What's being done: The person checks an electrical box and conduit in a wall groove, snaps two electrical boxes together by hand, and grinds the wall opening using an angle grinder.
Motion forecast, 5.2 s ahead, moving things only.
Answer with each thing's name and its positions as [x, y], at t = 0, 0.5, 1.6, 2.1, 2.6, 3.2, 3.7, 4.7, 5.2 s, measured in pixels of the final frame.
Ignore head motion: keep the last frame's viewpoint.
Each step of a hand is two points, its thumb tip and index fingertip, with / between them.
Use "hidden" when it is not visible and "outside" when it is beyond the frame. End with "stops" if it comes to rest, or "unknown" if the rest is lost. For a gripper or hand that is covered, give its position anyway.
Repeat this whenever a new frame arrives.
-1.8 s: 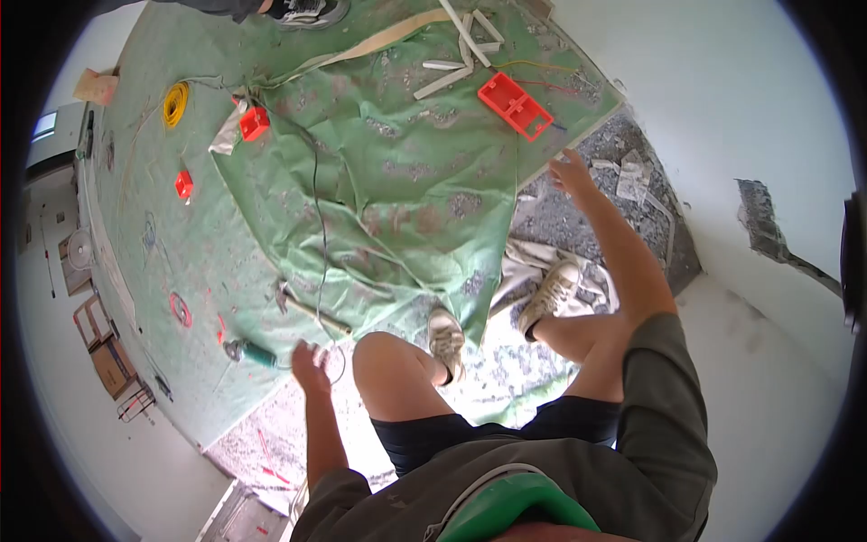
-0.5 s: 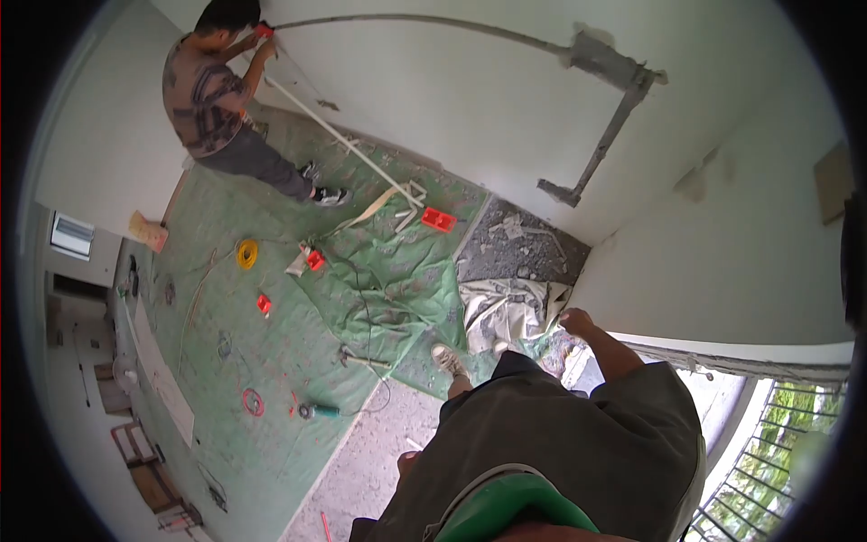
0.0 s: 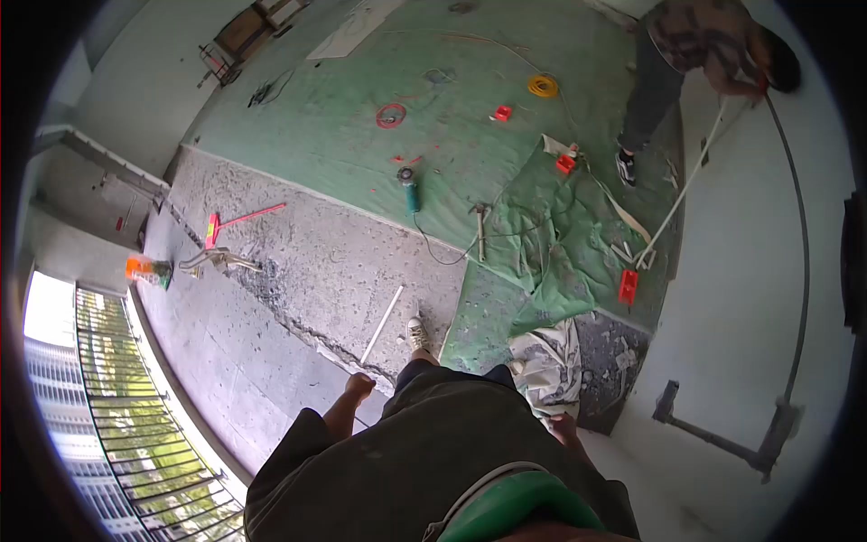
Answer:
left hand: [376, 383]/[371, 385] [328, 370]/[329, 374] [289, 323]/[292, 328] [253, 273]/[255, 277] [209, 217]/[210, 222] [209, 176]/[210, 183] [214, 159]/[213, 163] [228, 95]/[228, 98] [232, 94]/[232, 97]
right hand: [547, 420]/[548, 420] [493, 346]/[495, 344] [340, 188]/[343, 186] [321, 165]/[323, 161] [295, 167]/[297, 166] [272, 95]/[276, 95] [277, 94]/[281, 92] [280, 87]/[282, 88] [295, 64]/[296, 65]

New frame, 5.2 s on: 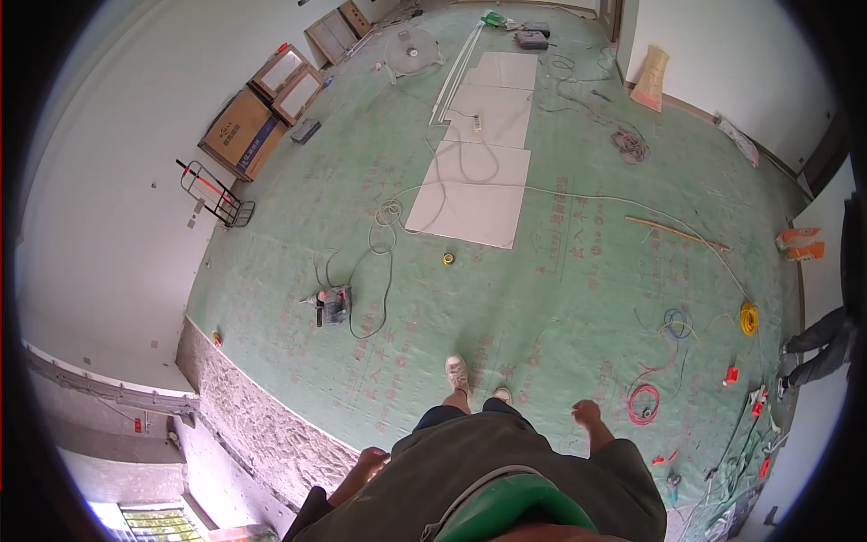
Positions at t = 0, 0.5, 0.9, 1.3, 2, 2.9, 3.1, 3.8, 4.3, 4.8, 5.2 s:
left hand: [388, 453]/[388, 455] [396, 366]/[392, 370] [382, 304]/[381, 309] [404, 348]/[401, 352] [434, 252]/[431, 257] [448, 220]/[444, 222] [457, 209]/[453, 211] [526, 220]/[522, 220] [513, 259]/[501, 256] [518, 264]/[511, 260] [552, 272]/[548, 265]
right hand: [573, 412]/[573, 410] [577, 404]/[575, 405] [581, 358]/[577, 357] [581, 324]/[578, 325] [572, 385]/[571, 384] [557, 366]/[557, 365] [531, 372]/[532, 370] [674, 489]/[671, 494] [584, 475]/[588, 476] [515, 449]/[516, 446] [512, 465]/[513, 464]

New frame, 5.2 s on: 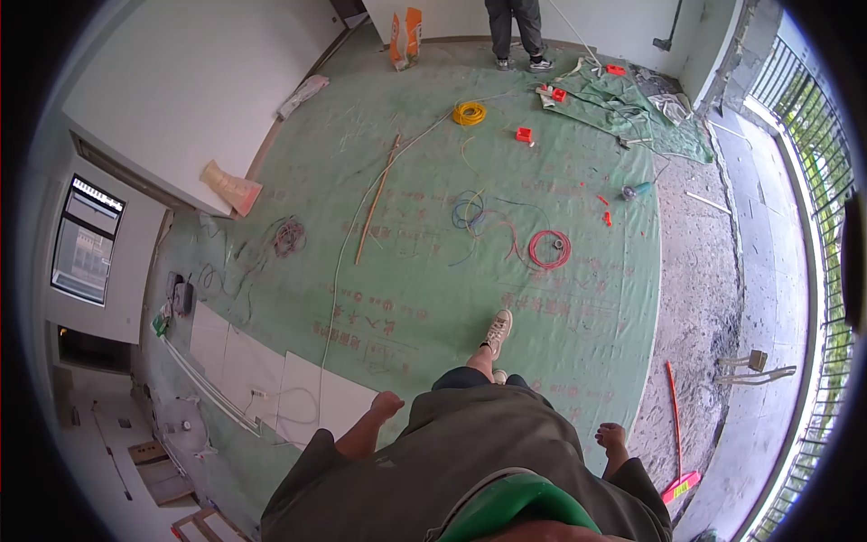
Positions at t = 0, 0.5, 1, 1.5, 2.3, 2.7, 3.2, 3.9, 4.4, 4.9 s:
left hand: [402, 405]/[394, 407] [436, 309]/[429, 312] [515, 258]/[509, 260] [609, 239]/[603, 238] unknown
right hand: [600, 430]/[599, 427] [593, 431]/[591, 432] [585, 431]/[581, 435] [691, 380]/[688, 382] unknown

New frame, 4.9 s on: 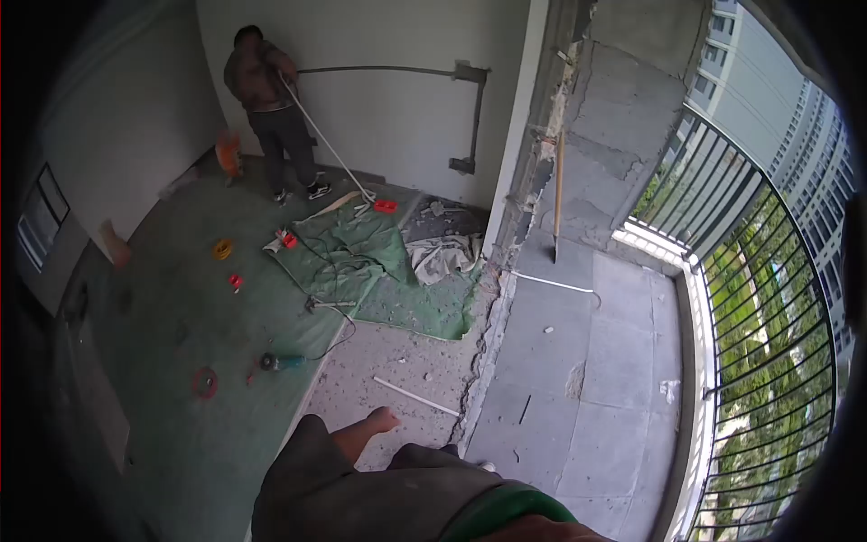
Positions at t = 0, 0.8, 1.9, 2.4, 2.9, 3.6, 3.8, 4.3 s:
left hand: [398, 422]/[391, 422] outside outside [342, 521]/[341, 525] [330, 509]/[333, 513] [337, 505]/[343, 509] [331, 497]/[337, 503] [344, 508]/[348, 512]
right hand: [521, 524]/[524, 525] [556, 463]/[553, 463] [480, 427]/[483, 426] [424, 367]/[420, 366] [441, 376]/[444, 377] [429, 362]/[431, 364] [420, 358]/[424, 360] [424, 363]/[430, 364]

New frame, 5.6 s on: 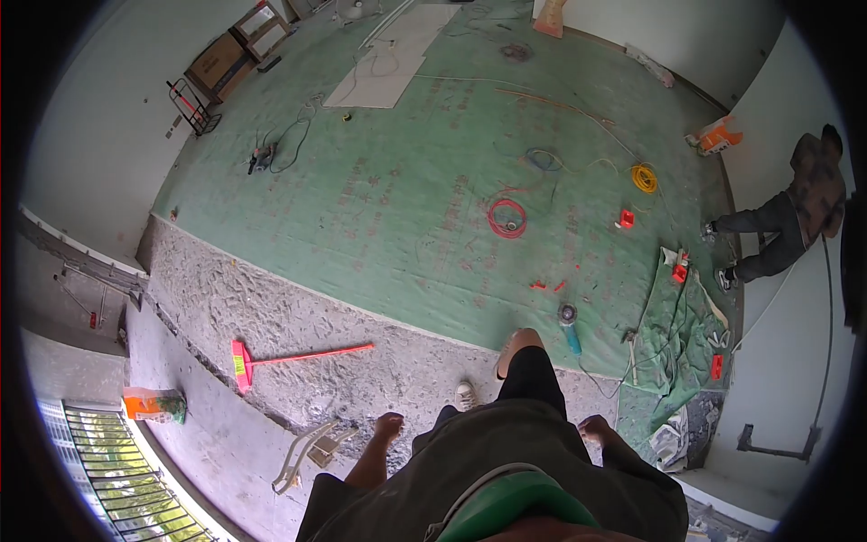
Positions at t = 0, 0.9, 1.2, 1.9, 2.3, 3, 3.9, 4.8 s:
left hand: [402, 419]/[403, 419] [384, 313]/[384, 317] [360, 246]/[355, 249] [506, 153]/[507, 154] [482, 153]/[484, 154] [482, 151]/[487, 151] [466, 167]/[460, 169] [462, 173]/[459, 175]
right hand: [577, 437]/[576, 435] [574, 253]/[574, 254] [551, 323]/[553, 324] [518, 335]/[517, 334] [498, 363]/[497, 361] [523, 351]/[521, 351] [528, 357]/[526, 354] [532, 347]/[528, 348]

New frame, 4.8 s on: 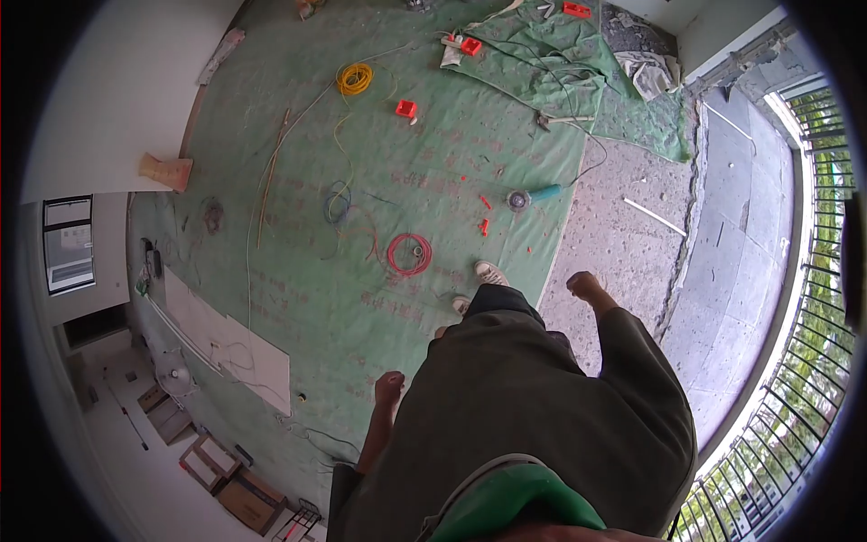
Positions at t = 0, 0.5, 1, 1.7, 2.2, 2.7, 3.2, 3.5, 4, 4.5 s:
teal corded angle grinder: [532, 196] [532, 196] [532, 196] [533, 197] [609, 145] [715, 154] [739, 142] [742, 110] [712, 34] [699, 13]
left hand: [401, 377]/[402, 376] [408, 340]/[408, 338] [531, 391]/[528, 393] [570, 407]/[570, 410] [555, 239]/[555, 242] [610, 69]/[622, 74] outside outside outside unknown
right hand: [569, 287]/[570, 290] [612, 353]/[611, 353] [619, 226]/[617, 217] [546, 207]/[546, 202] [617, 167]/[595, 162] [715, 155]/[704, 153] [740, 144]/[731, 142] [743, 113]/[737, 112] [710, 35]/[706, 37] [694, 11]/[692, 15]

